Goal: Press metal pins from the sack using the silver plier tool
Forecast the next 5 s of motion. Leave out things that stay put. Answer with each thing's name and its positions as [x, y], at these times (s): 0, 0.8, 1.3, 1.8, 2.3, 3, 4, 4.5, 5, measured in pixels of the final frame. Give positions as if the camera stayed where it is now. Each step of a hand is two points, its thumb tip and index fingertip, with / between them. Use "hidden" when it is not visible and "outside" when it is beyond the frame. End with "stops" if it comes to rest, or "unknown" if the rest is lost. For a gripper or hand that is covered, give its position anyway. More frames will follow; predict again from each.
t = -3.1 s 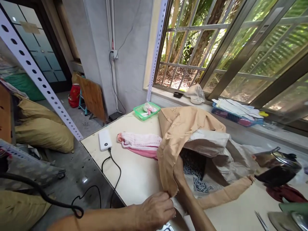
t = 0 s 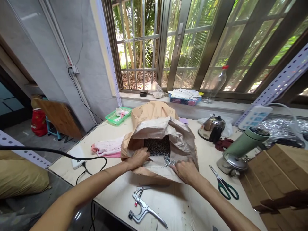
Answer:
brown paper sack of metal pins: [159, 141] [159, 133] [159, 138] [158, 137] [158, 135] [160, 141] [158, 137] [158, 132] [157, 132]
left hand: [148, 158]/[147, 159] [151, 150]/[148, 154] [151, 155]/[147, 160] [144, 158]/[145, 163] [145, 156]/[145, 159] [152, 165]/[149, 161] [149, 159]/[153, 160] [141, 156]/[147, 153] [143, 155]/[149, 154]
right hand: [170, 164]/[174, 168] [179, 152]/[181, 154] [182, 162]/[171, 154] [178, 150]/[172, 148] [182, 151]/[178, 151] [187, 175]/[182, 170] [183, 151]/[177, 149] [182, 149]/[176, 145] [170, 159]/[165, 150]

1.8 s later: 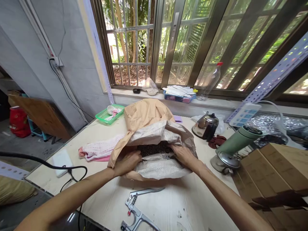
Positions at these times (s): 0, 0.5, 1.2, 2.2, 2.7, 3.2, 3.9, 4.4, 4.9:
brown paper sack of metal pins: [153, 138] [152, 136] [154, 142] [152, 137] [152, 132] [151, 132] [152, 134] [153, 132] [158, 133]
left hand: [138, 161]/[139, 165] [139, 158]/[139, 161] [147, 167]/[143, 163] [144, 161]/[147, 162] [134, 158]/[142, 153] [137, 157]/[143, 155] [137, 151]/[142, 147] [141, 153]/[143, 152] [143, 156]/[143, 158]
right hand: [174, 151]/[168, 148] [178, 152]/[173, 152] [183, 177]/[178, 172] [178, 151]/[172, 149] [177, 149]/[171, 145] [165, 160]/[160, 150] [142, 158]/[146, 151] [119, 147]/[124, 146] [126, 131]/[126, 126]

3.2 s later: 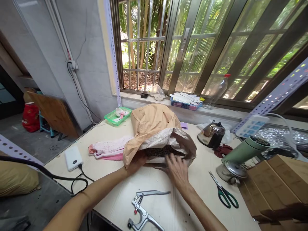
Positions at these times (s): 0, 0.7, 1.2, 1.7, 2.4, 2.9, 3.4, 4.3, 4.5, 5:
brown paper sack of metal pins: [158, 136] [160, 138] [161, 137] stops
left hand: [142, 159]/[148, 158] [143, 154]/[148, 150] [146, 156]/[148, 156] [147, 160]/[147, 161] [106, 154]/[108, 150] [103, 146]/[106, 147] [101, 156]/[106, 151] [124, 179]/[124, 179] [126, 186]/[125, 186] [129, 205]/[129, 205]
right hand: [170, 165]/[165, 155] [148, 161]/[152, 154] [127, 148]/[131, 147] [132, 133]/[133, 129] [135, 155]/[133, 155] [133, 152]/[132, 148] [132, 154]/[127, 147] [146, 227]/[145, 209] [147, 228]/[146, 207] [146, 221]/[140, 203]

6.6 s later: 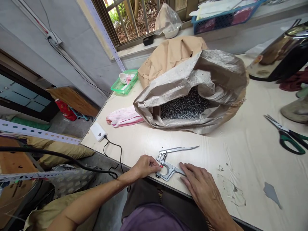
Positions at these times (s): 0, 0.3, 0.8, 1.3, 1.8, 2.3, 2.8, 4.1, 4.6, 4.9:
left hand: [161, 168]/[160, 169] [161, 171]/[158, 173] [158, 171]/[158, 174] [158, 172]/[156, 175] [160, 173]/[158, 176] [159, 174]/[156, 177] [160, 173]/[156, 177] [139, 163]/[146, 163] [139, 163]/[144, 164] [146, 179]/[154, 180]
right hand: [186, 175]/[180, 160] [195, 155]/[188, 143] [191, 148]/[182, 147] [180, 170]/[178, 163] [186, 174]/[175, 166] [181, 176]/[180, 149] [183, 172]/[180, 150] [182, 169]/[184, 170] [179, 174]/[179, 163] [190, 165]/[183, 155]

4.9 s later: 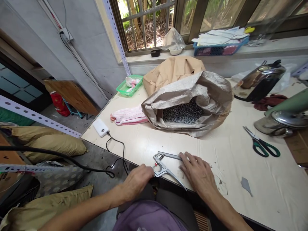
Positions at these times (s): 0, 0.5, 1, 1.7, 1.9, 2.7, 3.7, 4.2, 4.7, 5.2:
silver press pliers: [164, 166] [154, 150] [152, 148] [156, 153] [156, 154] [156, 158] stops
left hand: [147, 173]/[154, 175] [141, 158]/[147, 158] [145, 156]/[147, 157] [149, 155]/[148, 157] [148, 156]/[147, 158] [148, 162]/[145, 166] [149, 162]/[148, 165] [152, 170]/[156, 174] [146, 160]/[146, 163] [148, 162]/[146, 167]
right hand: [185, 162]/[180, 154] [171, 142]/[167, 142] [168, 141]/[166, 138] [168, 157]/[165, 158] [168, 157]/[166, 159] [172, 160]/[167, 162] [176, 146]/[168, 143] [170, 139]/[168, 142] [169, 140]/[164, 141] [170, 142]/[167, 144]

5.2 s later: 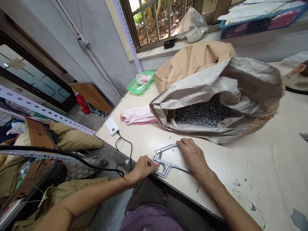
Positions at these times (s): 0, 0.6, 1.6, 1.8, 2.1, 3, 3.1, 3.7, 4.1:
silver press pliers: [166, 162] [166, 162] [167, 165] [168, 165] [164, 161] [164, 162] [164, 161] [168, 167] [169, 170]
right hand: [183, 147]/[179, 149] [183, 145]/[179, 149] [189, 150]/[185, 154] [185, 150]/[180, 150] [164, 163]/[162, 167] [162, 167]/[162, 171] [163, 165]/[163, 169] [182, 176]/[174, 169] [183, 179]/[175, 173]

